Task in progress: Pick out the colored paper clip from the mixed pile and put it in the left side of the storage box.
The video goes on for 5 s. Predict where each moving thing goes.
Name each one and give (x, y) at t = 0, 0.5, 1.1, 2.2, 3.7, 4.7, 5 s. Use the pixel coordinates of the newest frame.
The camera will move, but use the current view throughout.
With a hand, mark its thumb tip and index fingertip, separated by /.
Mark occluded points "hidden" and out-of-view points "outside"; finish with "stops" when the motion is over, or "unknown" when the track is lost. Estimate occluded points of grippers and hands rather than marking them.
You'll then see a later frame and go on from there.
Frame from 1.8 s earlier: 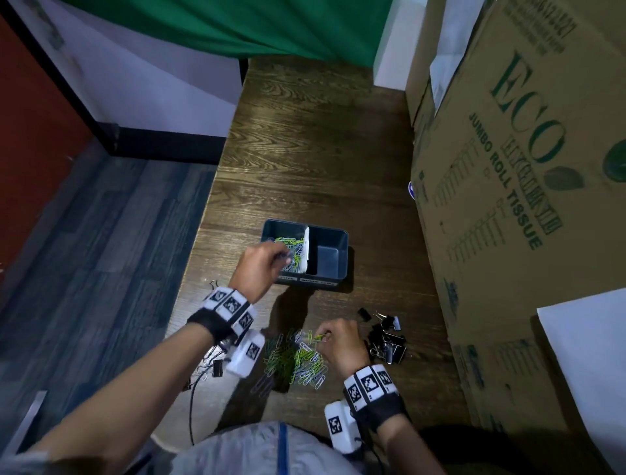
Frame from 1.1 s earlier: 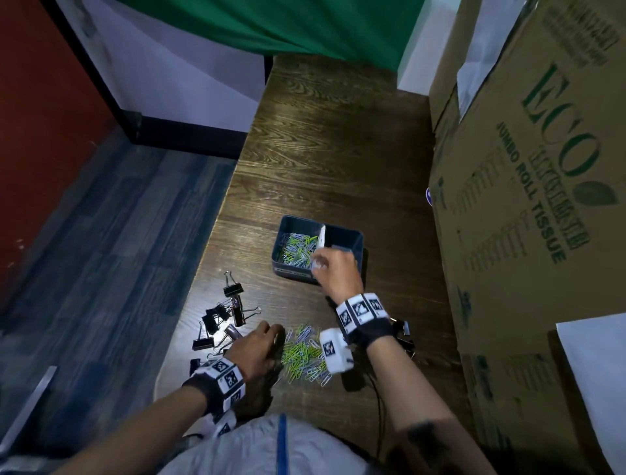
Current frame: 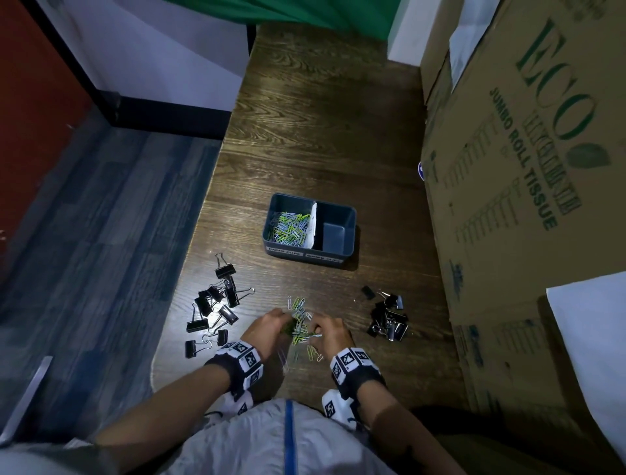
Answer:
bunch of colored paper clips: (300, 329) (304, 333) (304, 333) (292, 334) (299, 344) stops
left hand: (286, 336)/(296, 319) (291, 292)/(292, 286) (277, 249)/(281, 242) (274, 360)/(273, 325) (276, 343)/(288, 328) (284, 234)/(288, 223) (264, 302)/(274, 293)
right hand: (310, 343)/(310, 334) (327, 335)/(326, 328) (307, 253)/(308, 251) (305, 344)/(299, 315) (314, 350)/(306, 341) (308, 261)/(307, 261) (302, 220)/(302, 205)

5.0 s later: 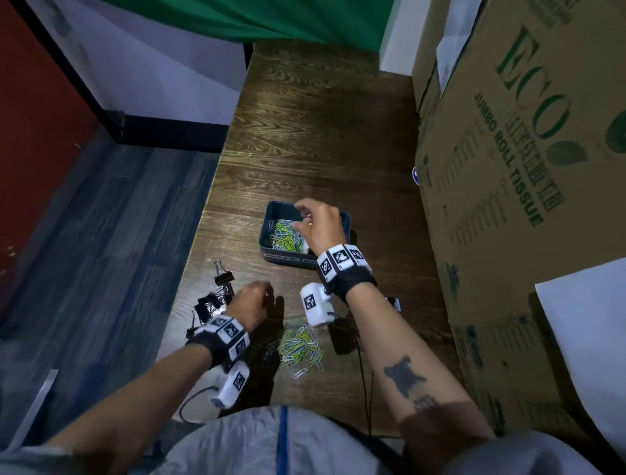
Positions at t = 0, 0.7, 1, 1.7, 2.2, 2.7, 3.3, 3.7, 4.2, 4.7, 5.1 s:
left hand: (261, 308)/(271, 298) (280, 369)/(281, 340) (282, 374)/(282, 341) (277, 348)/(291, 327) (271, 317)/(273, 321) (287, 229)/(284, 220) (262, 322)/(265, 306) (272, 299)/(254, 281) (283, 356)/(287, 323) (276, 369)/(273, 318) (285, 361)/(288, 327)
right hand: (295, 225)/(295, 211) (303, 372)/(292, 344) (307, 377)/(308, 335) (307, 361)/(300, 340) (317, 348)/(310, 345) (306, 298)/(304, 298) (293, 239)/(291, 229) (311, 330)/(313, 326) (307, 357)/(306, 327) (314, 374)/(310, 328) (304, 357)/(302, 324)

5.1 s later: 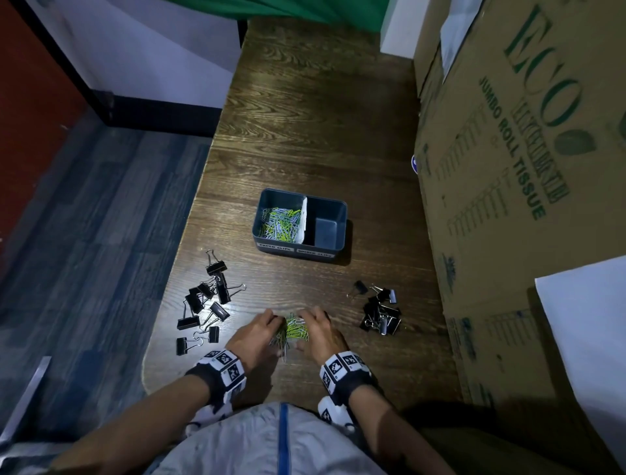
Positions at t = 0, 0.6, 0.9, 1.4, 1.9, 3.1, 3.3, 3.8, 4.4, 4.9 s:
bunch of colored paper clips: (293, 331) (294, 333) (293, 329) (287, 335) (287, 335) (286, 339) (286, 337) (291, 332) (282, 340) (282, 340)
left hand: (278, 352)/(282, 318) (280, 349)/(288, 318) (276, 336)/(286, 323) (280, 277)/(283, 273) (265, 257)/(274, 245) (273, 342)/(273, 338) (281, 346)/(273, 320) (276, 360)/(281, 342) (272, 302)/(274, 297) (271, 232)/(271, 221)
right hand: (298, 348)/(296, 315) (298, 345)/(292, 320) (303, 336)/(293, 325) (305, 339)/(306, 327) (291, 264)/(293, 263) (298, 342)/(297, 336) (295, 343)/(301, 321) (297, 342)/(292, 333) (304, 335)/(305, 335) (294, 268)/(294, 270)

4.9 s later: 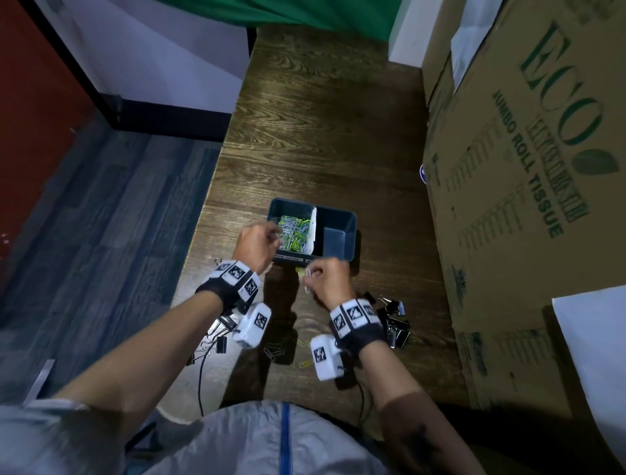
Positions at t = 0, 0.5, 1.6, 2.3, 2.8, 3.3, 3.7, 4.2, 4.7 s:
left hand: (281, 243)/(281, 232) (265, 339)/(265, 323) (284, 372)/(284, 343) (275, 345)/(276, 344) (289, 235)/(285, 230) (279, 315)/(279, 316) (291, 344)/(290, 334) (284, 349)/(282, 348) (283, 335)/(278, 335)
right hand: (304, 279)/(304, 282) (303, 284)/(301, 278) (293, 363)/(291, 341) (303, 346)/(304, 350) (315, 311)/(311, 304) (307, 242)/(303, 232) (319, 348)/(321, 352) (309, 349)/(308, 350) (308, 360)/(307, 359)

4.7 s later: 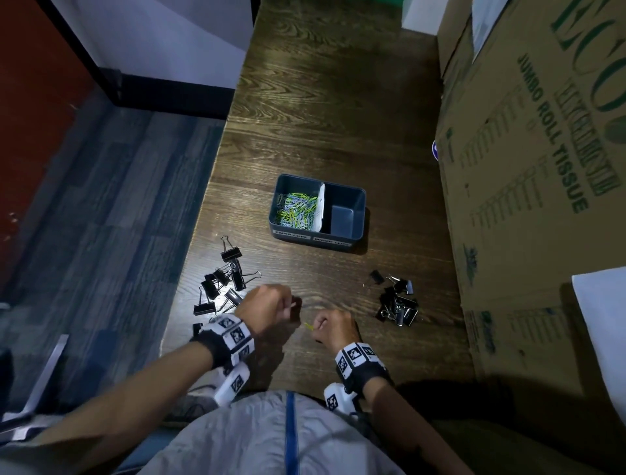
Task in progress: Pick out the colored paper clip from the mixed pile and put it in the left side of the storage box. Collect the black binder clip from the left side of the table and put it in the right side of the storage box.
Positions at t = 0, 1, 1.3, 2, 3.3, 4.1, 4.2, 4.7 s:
bunch of black binder clips: (220, 286) (220, 286) (220, 286) (220, 286) (238, 300) (291, 310) (294, 310) (296, 296)
bunch of black binder clips: (397, 303) (397, 303) (386, 303) (361, 290) (327, 312) (314, 315) (314, 314) (322, 304)
left hand: (291, 312)/(286, 312) (314, 349)/(321, 342) (305, 350)/(307, 345) (311, 265)/(309, 265) (265, 315)/(241, 269) (281, 343)/(291, 288) (281, 337)/(296, 289) (300, 301)/(301, 255)
right hand: (315, 336)/(315, 336) (329, 230)/(327, 226) (389, 291)/(388, 284) (345, 304)/(358, 278) (325, 320)/(345, 284) (321, 340)/(316, 296) (323, 334)/(312, 297) (301, 382)/(311, 307)

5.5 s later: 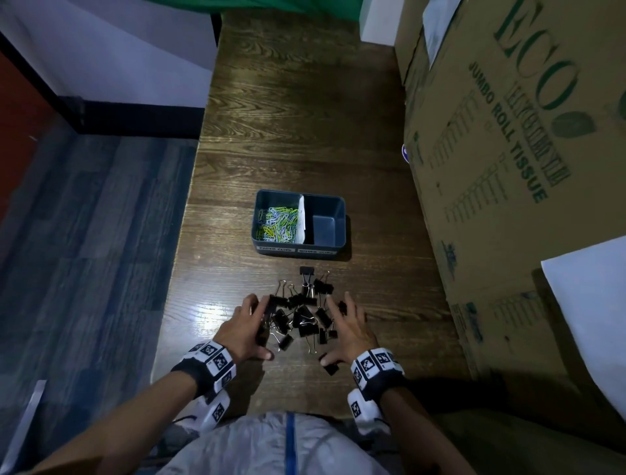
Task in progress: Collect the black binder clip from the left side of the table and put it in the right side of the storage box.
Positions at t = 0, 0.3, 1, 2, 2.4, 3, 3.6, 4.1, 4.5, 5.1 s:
bunch of black binder clips: (282, 315) (290, 317) (288, 315) (296, 320) (296, 320) (296, 312) (300, 311) hidden hidden hidden
bunch of black binder clips: (315, 313) (311, 313) (306, 308) (327, 324) (327, 324) (315, 315) (318, 312) (328, 315) stops
black binder clip: hidden hidden hidden (320, 231) (331, 222) (331, 222) (331, 222) (331, 222) hidden hidden
black binder clip: hidden hidden hidden (338, 290) (347, 225) (327, 235) (327, 235) (327, 235) hidden hidden
small bunch of black binder clips: hidden hidden hidden hidden hidden hidden (289, 298) (303, 274) (324, 226) (323, 230)
left hand: (272, 361)/(269, 296) (287, 342)/(291, 301) (286, 339)/(287, 296) (317, 248)/(317, 238) (303, 248)/(307, 243) (292, 341)/(298, 283) (287, 315)/(298, 304) (293, 272)/(310, 268) (322, 222)/(327, 216) (288, 303)/(289, 290)
right hand: (325, 362)/(329, 296) (308, 339)/(314, 304) (308, 330)/(302, 291) (340, 289)/(339, 288) (343, 225)/(344, 224) (321, 339)/(310, 282) (320, 310)/(321, 299) (341, 301)/(334, 302) (343, 261)/(338, 259) (343, 277)/(341, 266)

